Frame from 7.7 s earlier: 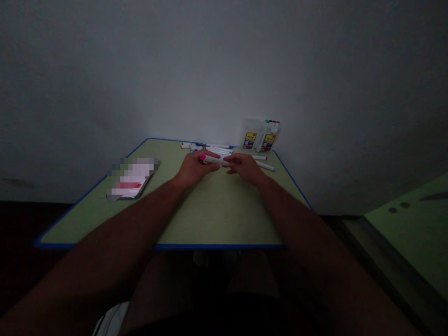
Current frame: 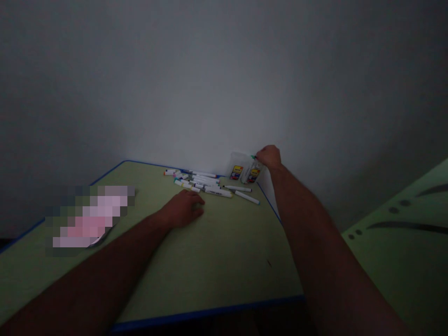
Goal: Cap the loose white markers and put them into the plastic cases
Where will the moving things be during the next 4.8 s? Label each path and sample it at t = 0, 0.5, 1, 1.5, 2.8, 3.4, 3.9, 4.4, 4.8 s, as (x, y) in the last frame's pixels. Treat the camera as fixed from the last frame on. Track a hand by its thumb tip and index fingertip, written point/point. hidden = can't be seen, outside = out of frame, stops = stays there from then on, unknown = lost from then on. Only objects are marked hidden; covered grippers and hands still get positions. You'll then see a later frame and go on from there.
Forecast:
white marker cap with yellow tip: hidden hidden hidden (196, 190) (196, 190) (196, 190) (195, 193) (192, 198) (192, 199)
left hand: (203, 210)/(204, 205) (202, 209)/(202, 204) (191, 203)/(189, 199) (184, 200)/(182, 197) (185, 199)/(184, 193) (190, 198)/(193, 184) (192, 198)/(194, 188) (191, 198)/(191, 196) (190, 201)/(190, 198)

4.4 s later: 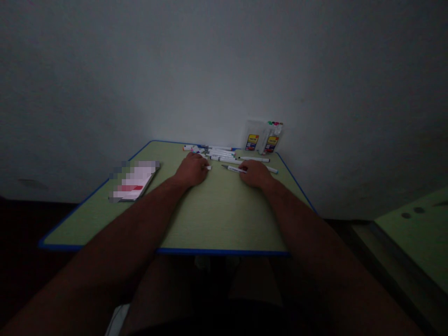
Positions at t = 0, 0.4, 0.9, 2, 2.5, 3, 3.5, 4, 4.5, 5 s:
right hand: (242, 173)/(239, 170) (240, 173)/(237, 172) (238, 163)/(238, 163) (237, 158)/(238, 167) (235, 161)/(238, 168) (235, 162)/(235, 168) (233, 164)/(234, 169) (232, 166)/(233, 171) (242, 162)/(240, 168) (240, 166)/(241, 171)

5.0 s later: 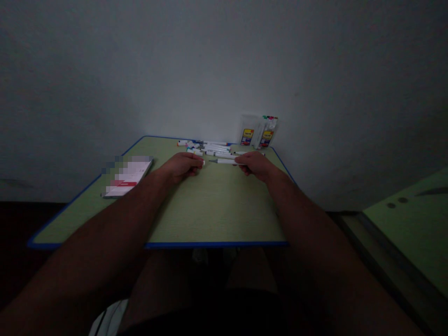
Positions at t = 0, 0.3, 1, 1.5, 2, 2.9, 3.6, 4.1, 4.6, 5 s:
white marker with yellow end: (227, 161) (224, 164) (222, 166) (221, 167) (222, 166) (216, 158) (220, 158) (216, 158) (215, 158) (209, 154)
left hand: (203, 164)/(202, 163) (204, 166)/(204, 163) (209, 169)/(208, 166) (210, 168)/(209, 166) (211, 169)/(210, 167) (203, 163)/(203, 161) (204, 161)/(204, 161) (210, 161)/(207, 155) (213, 165)/(212, 156) (213, 161)/(209, 156)
right hand: (235, 160)/(236, 166) (233, 163)/(234, 168) (230, 164)/(232, 170) (228, 164)/(232, 170) (228, 164)/(233, 168) (221, 163)/(219, 158) (226, 159)/(228, 162) (232, 165)/(230, 167) (228, 165)/(225, 163) (227, 163)/(227, 160)

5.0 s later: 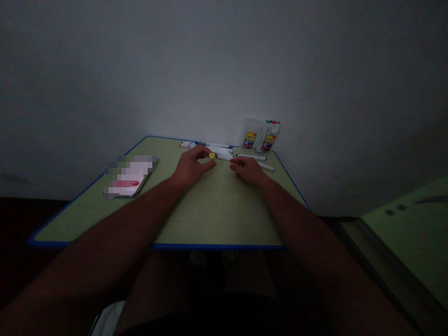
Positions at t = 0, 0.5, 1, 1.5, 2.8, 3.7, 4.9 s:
white marker with yellow end: (212, 156) (216, 164) (218, 163) (224, 158) (297, 113) (277, 129) hidden
left hand: (216, 163)/(212, 158) (214, 167)/(214, 163) (214, 168)/(215, 163) (211, 165)/(212, 160) (220, 180)/(219, 168) stops
right hand: (229, 165)/(229, 163) (224, 168)/(226, 161) (227, 163)/(229, 161) (244, 154)/(246, 153) (319, 104)/(323, 100) (283, 122)/(284, 120) unknown

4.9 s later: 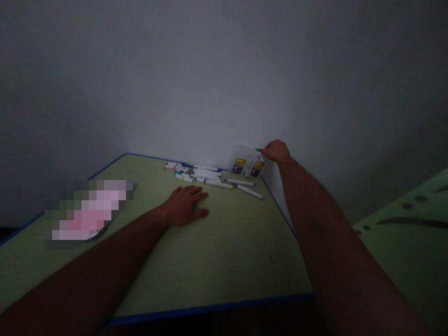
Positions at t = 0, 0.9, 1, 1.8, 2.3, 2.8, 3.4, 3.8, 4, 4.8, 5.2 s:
left hand: (208, 212)/(208, 194) (208, 212)/(208, 194) (208, 212)/(208, 194) (209, 208)/(208, 195) (207, 203)/(206, 196) (204, 203)/(205, 196) (203, 203)/(203, 196) (203, 203)/(203, 196) (203, 203)/(203, 196) (203, 198)/(198, 197) (189, 187)/(192, 174)

